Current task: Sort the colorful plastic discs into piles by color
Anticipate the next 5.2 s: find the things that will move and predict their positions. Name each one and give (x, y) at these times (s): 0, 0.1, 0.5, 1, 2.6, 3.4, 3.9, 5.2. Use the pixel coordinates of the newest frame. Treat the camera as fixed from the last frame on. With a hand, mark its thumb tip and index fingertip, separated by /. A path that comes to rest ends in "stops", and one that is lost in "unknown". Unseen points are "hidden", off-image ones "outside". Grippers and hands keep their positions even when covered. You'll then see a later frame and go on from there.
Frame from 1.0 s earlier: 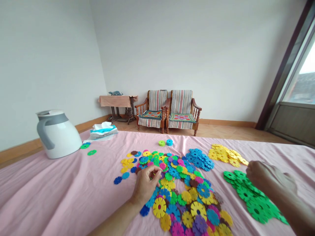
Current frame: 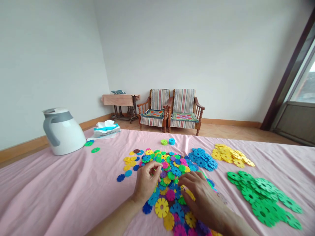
green plastic disc: hidden hidden hidden hidden hidden (150, 171) (172, 182) hidden
left hand: (162, 168)/(163, 168) (162, 168)/(163, 169) (162, 175)/(165, 176) (165, 186)/(166, 182) (158, 163)/(158, 171) (150, 171)/(153, 170) (170, 175)/(168, 179) (157, 173)/(156, 179)
right hand: (184, 192)/(179, 195) (177, 200)/(170, 197) (193, 189)/(190, 194) (190, 180)/(188, 186) (260, 170)/(260, 174) (203, 172)/(203, 179) (183, 180)/(180, 181) (205, 170)/(201, 172)

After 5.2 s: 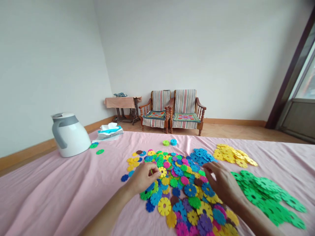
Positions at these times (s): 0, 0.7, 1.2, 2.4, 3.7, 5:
green plastic disc: (146, 193) (158, 185) hidden (178, 188) (205, 176) hidden
lime green plastic disc: hidden hidden (164, 188) (161, 187) (156, 187) (166, 142)
left hand: (159, 172)/(158, 178) (155, 192)/(158, 185) (166, 171)/(160, 179) (162, 200)/(162, 185) (156, 197)/(159, 186) (168, 139)/(167, 137)
right hand: (206, 169)/(203, 171) (199, 176)/(196, 181) (191, 178)/(187, 178) (178, 194)/(175, 187) (201, 172)/(199, 174) (185, 182)/(183, 183)

